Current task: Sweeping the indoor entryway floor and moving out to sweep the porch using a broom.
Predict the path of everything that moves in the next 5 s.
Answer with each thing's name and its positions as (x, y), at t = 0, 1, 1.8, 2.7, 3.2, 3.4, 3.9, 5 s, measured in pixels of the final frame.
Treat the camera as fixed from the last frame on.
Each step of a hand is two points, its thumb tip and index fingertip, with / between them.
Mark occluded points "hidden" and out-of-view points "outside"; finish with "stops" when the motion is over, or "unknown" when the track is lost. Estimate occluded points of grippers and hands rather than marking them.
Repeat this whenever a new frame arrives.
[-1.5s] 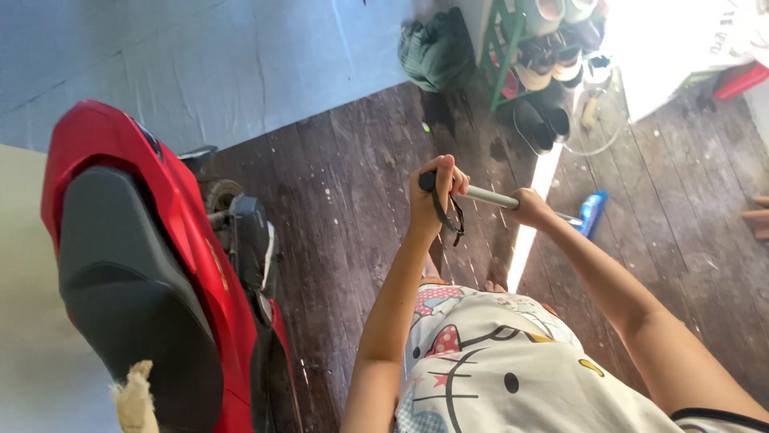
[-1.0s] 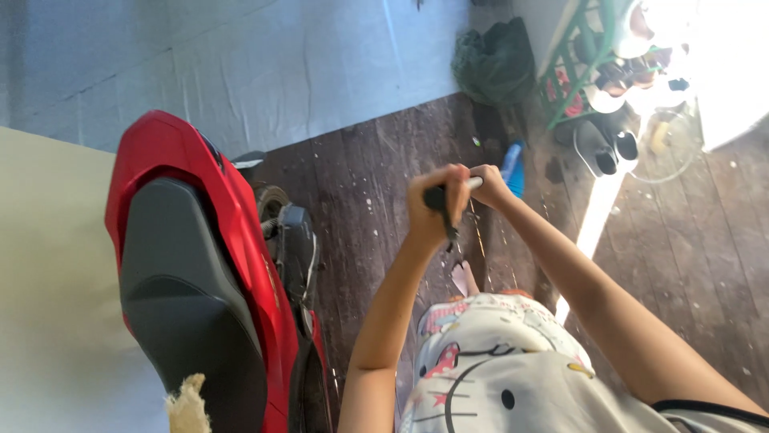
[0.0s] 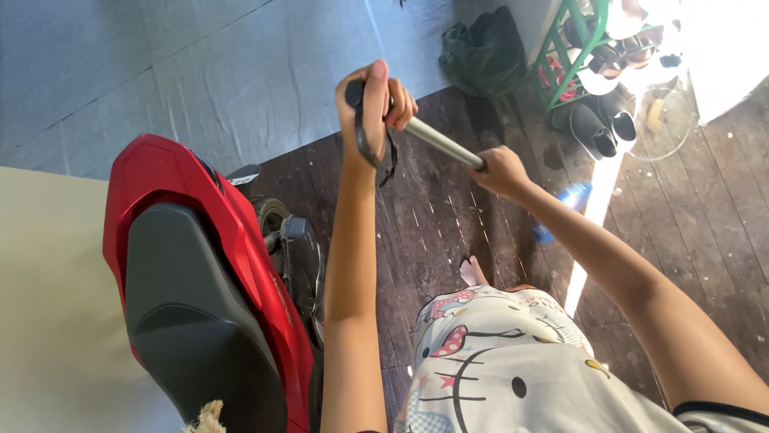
broom with grey handle and blue head: (483, 166) (450, 136) (503, 178) (448, 144) (410, 194) (414, 232) (378, 226) (294, 204)
left hand: (379, 64)/(386, 108) (525, 154)/(520, 144) (426, 99)/(431, 134) (521, 173)/(533, 164) (439, 186)/(428, 164) (441, 187)/(439, 201) (369, 201)/(364, 197) (194, 181)/(206, 192)
right hand: (467, 169)/(472, 167) (438, 130)/(438, 126) (489, 180)/(494, 176) (431, 134)/(436, 137) (402, 183)/(401, 179) (407, 231)/(404, 228) (386, 214)/(388, 215) (318, 184)/(319, 184)

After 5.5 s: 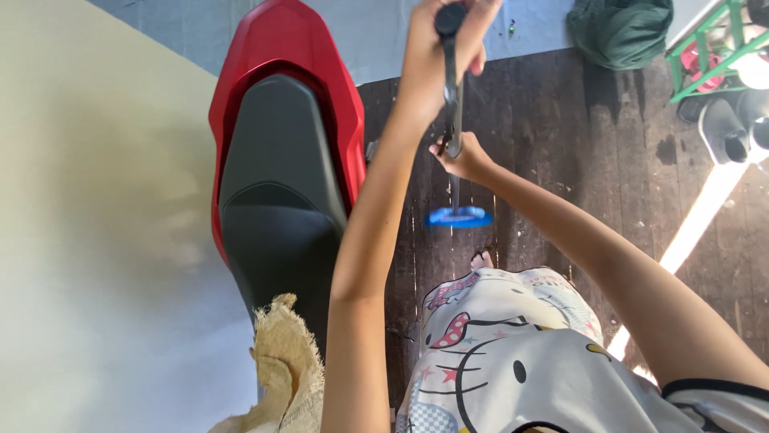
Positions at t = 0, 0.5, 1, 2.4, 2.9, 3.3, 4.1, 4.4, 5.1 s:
broom with grey handle and blue head: (453, 142) (438, 131) (452, 60) (411, 35) outside (338, 15) outside outside outside
left hand: outside/(491, 22) (455, 63)/(436, 95) (474, 56)/(451, 71) outside/(397, 22) outside outside outside outside outside
right hand: (432, 149)/(442, 161) (416, 126)/(415, 109) (440, 68)/(445, 66) (402, 57)/(404, 58) (363, 37)/(365, 28) (336, 58)/(339, 55) outside outside (521, 35)/(518, 31)

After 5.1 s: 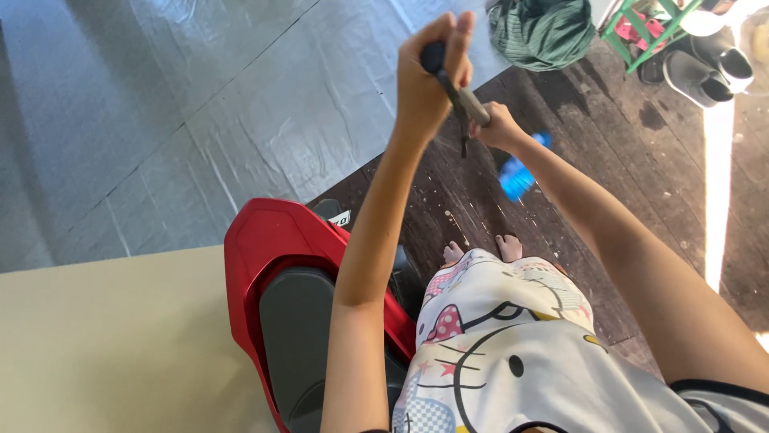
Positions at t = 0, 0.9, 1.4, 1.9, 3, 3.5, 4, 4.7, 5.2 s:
broom with grey handle and blue head: (482, 117) (507, 72) (522, 64) (424, 1) outside outside outside (299, 14) outside
left hand: (469, 26)/(459, 64) outside/(451, 23) outside/(454, 0) outside outside outside outside outside/(264, 12) outside
right hand: (478, 128)/(472, 125) (488, 82)/(486, 71) (518, 90)/(509, 79) (421, 21)/(419, 23) (361, 31)/(363, 30) (325, 8)/(326, 7) (300, 32)/(291, 30) (317, 44)/(309, 37) (287, 39)/(284, 29)

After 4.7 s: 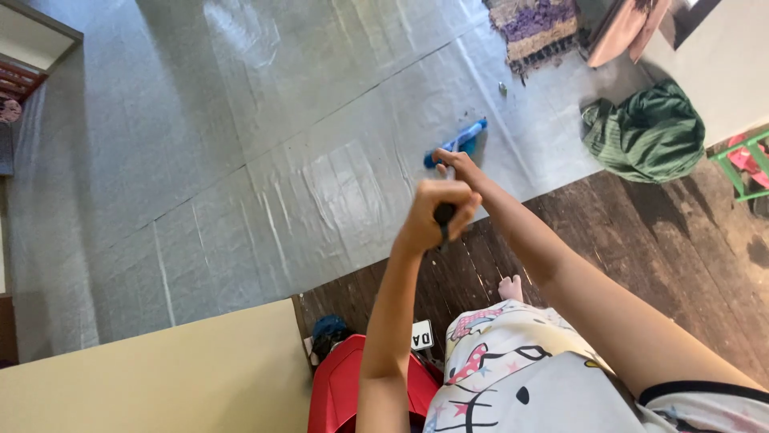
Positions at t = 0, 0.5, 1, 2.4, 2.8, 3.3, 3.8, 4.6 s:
broom with grey handle and blue head: (452, 171) (425, 166) (411, 205) (348, 130) (302, 145) (315, 136) (323, 124) (232, 138)
left hand: (476, 201)/(458, 217) (428, 180)/(407, 199) (414, 107)/(389, 136) (321, 135)/(312, 146) (248, 44)/(241, 66) (278, 93)/(263, 110) (276, 107)/(253, 116) (150, 111)/(131, 128)
right hand: (439, 170)/(433, 163) (417, 170)/(415, 158) (401, 212)/(398, 204) (357, 140)/(353, 128) (322, 177)/(314, 174) (338, 159)/(331, 153) (339, 148)/(338, 142) (268, 163)/(261, 154)

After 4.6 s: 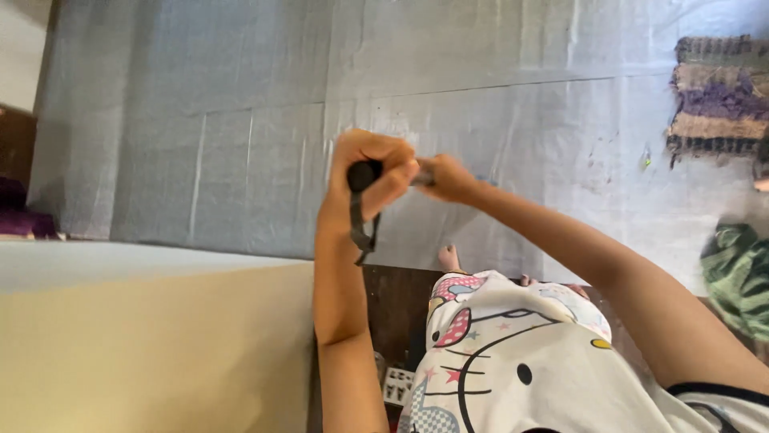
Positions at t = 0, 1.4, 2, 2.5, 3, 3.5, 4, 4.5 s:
broom with grey handle and blue head: (423, 176) (387, 89) (336, 84) (382, 34) outside outside outside outside
left hand: (403, 168)/(368, 180) (313, 108)/(293, 107) (324, 46)/(302, 33) (330, 25)/(312, 25) outside outside outside outside
right hand: (415, 185)/(411, 171) (401, 100)/(399, 90) (338, 92)/(336, 87) (396, 60)/(395, 47) (302, 17)/(299, 13) outside outside outside

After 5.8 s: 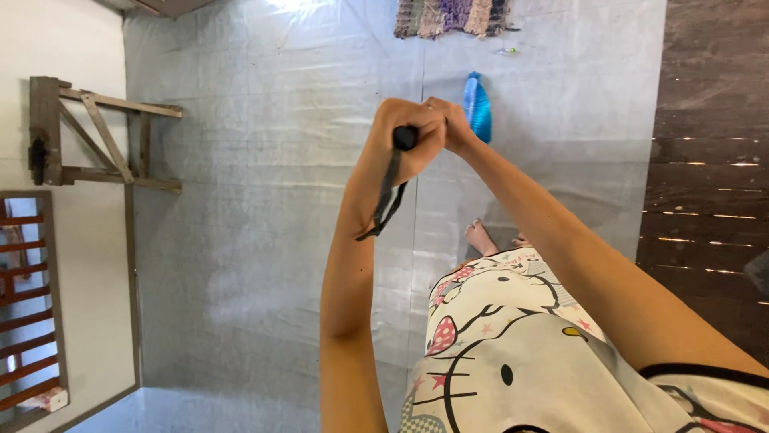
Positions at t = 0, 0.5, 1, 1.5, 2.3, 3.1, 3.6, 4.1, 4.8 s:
broom with grey handle and blue head: (442, 123) (435, 102) (522, 64) (609, 4) outside outside (450, 32) (342, 56) (345, 49)
left hand: (436, 134)/(407, 139) (496, 124)/(465, 115) (589, 112)/(543, 100) outside/(530, 9) outside outside outside (320, 27)/(291, 34) (388, 36)/(349, 29)
right hand: (422, 122)/(422, 111) (421, 122)/(422, 111) (491, 76)/(494, 63) (600, 27)/(595, 18) (393, 35)/(393, 26) outside (462, 53)/(455, 48) (346, 73)/(349, 66) (371, 38)/(366, 49)

